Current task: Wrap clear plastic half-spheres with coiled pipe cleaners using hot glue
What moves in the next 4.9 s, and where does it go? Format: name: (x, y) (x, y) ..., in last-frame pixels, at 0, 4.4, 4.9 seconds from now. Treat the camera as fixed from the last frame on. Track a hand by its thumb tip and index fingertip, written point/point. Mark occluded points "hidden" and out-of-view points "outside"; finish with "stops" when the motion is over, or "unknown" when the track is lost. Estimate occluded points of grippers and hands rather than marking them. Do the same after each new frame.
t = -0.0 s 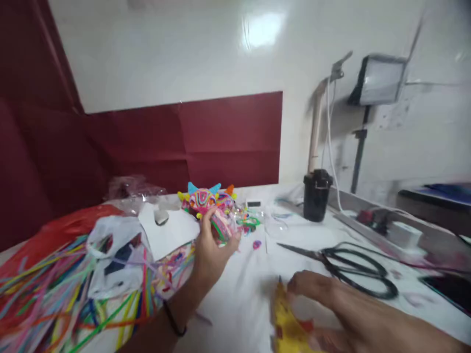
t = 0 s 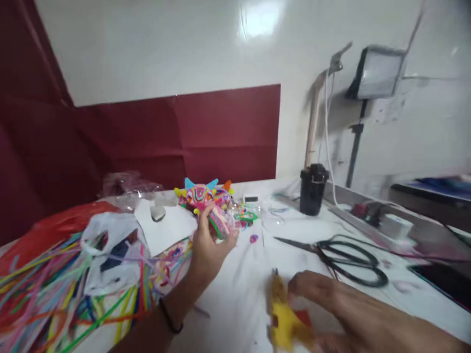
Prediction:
clear half-sphere wrapped with pink and green pipe cleaners: (220, 222) (239, 263) (238, 263)
left hand: (231, 229)/(213, 206) (249, 279)/(235, 243) (249, 279)/(235, 242)

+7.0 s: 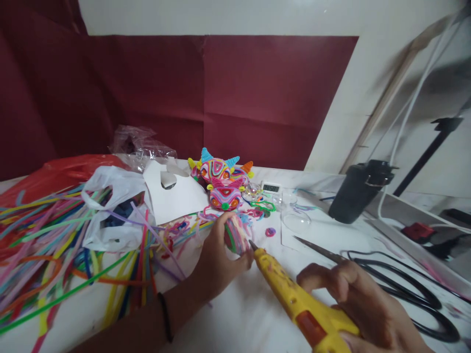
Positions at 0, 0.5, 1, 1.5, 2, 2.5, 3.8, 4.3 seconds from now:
yellow hot glue gun: (308, 312) (303, 306) (276, 283) stops
clear half-sphere wrapped with pink and green pipe cleaners: (238, 234) (239, 236) (235, 231) (243, 237) (244, 240) (245, 239) (253, 238) (252, 241)
left hand: (247, 252)/(235, 216) (249, 250)/(235, 218) (244, 245)/(230, 213) (246, 254)/(238, 218) (248, 257)/(241, 220) (247, 256)/(242, 220) (248, 255)/(253, 237) (247, 258)/(254, 239)
right hand: (341, 331)/(340, 304) (330, 325)/(348, 313) (288, 290)/(287, 279) (261, 247)/(262, 253) (263, 245)/(264, 257) (256, 248)/(268, 233) (268, 246)/(269, 226) (267, 248)/(269, 228)

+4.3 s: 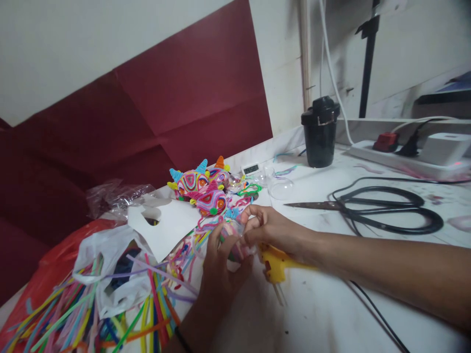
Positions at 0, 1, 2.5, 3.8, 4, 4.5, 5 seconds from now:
clear half-sphere wrapped with pink and green pipe cleaners: (235, 240) (232, 243) (232, 241) (228, 239) (229, 241) (227, 239) (212, 216)
left hand: (243, 255)/(238, 237) (243, 250)/(232, 233) (241, 249)/(231, 228) (238, 247)/(226, 227) (238, 247)/(227, 227) (234, 244)/(224, 227) (213, 206)/(203, 199)
right hand: (245, 243)/(243, 222) (240, 247)/(243, 224) (242, 242)/(246, 217) (237, 247)/(244, 219) (237, 249)/(246, 219) (235, 244)/(241, 220) (224, 227)/(224, 216)

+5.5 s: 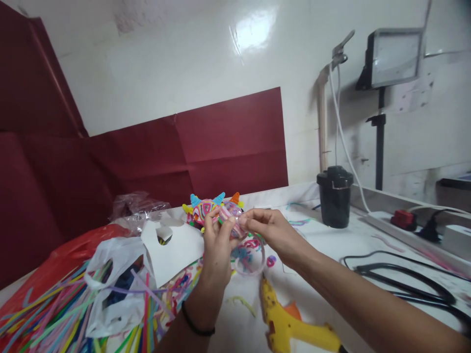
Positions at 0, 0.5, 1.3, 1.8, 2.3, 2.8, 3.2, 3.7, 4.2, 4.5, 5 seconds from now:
clear half-sphere wrapped with pink and green pipe cleaners: (232, 222) (232, 224) (234, 229) (235, 231) (237, 233) (238, 233) (239, 233) (241, 236) (250, 258) (252, 260) (251, 254)
left hand: (234, 216)/(222, 208) (235, 219)/(223, 212) (234, 222)/(224, 215) (234, 223)/(226, 218) (235, 223)/(227, 217) (236, 224)/(226, 218) (235, 223)/(227, 218) (227, 217)/(224, 212) (253, 244)/(246, 248) (255, 253)/(248, 255) (250, 247)/(242, 249)
right hand: (240, 224)/(244, 230) (243, 228)/(243, 231) (237, 232)/(243, 232) (239, 233)/(246, 236) (240, 231)/(248, 235) (241, 232)/(248, 234) (243, 230)/(249, 232) (250, 230)/(256, 234) (257, 252)/(256, 252) (259, 258)/(257, 255) (262, 252)/(252, 243)

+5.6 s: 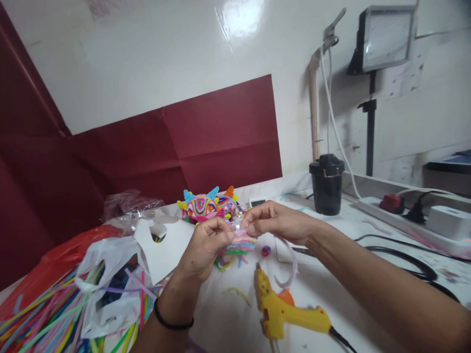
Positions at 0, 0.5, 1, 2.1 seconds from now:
right hand: (247, 235)/(245, 235) (248, 233)/(246, 233) (248, 236)/(247, 234) (243, 232)/(238, 220)

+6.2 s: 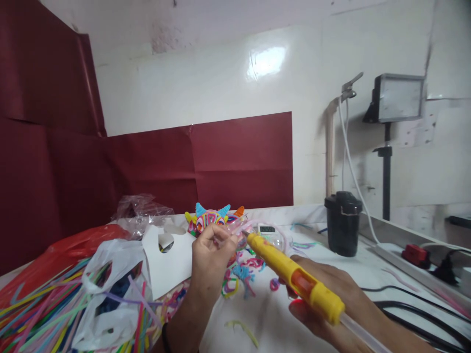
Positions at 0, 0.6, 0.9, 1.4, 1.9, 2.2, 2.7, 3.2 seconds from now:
yellow hot glue gun: (296, 277) (302, 257) (305, 261) (306, 253) (308, 253) (309, 250) (310, 249) (309, 259)
right hand: (282, 295)/(296, 299) (298, 278)/(306, 299) (293, 283)/(299, 299) (297, 277)/(293, 286) (301, 278)/(289, 271) (302, 275)/(281, 259) (306, 275)/(285, 256) (304, 286)/(288, 270)

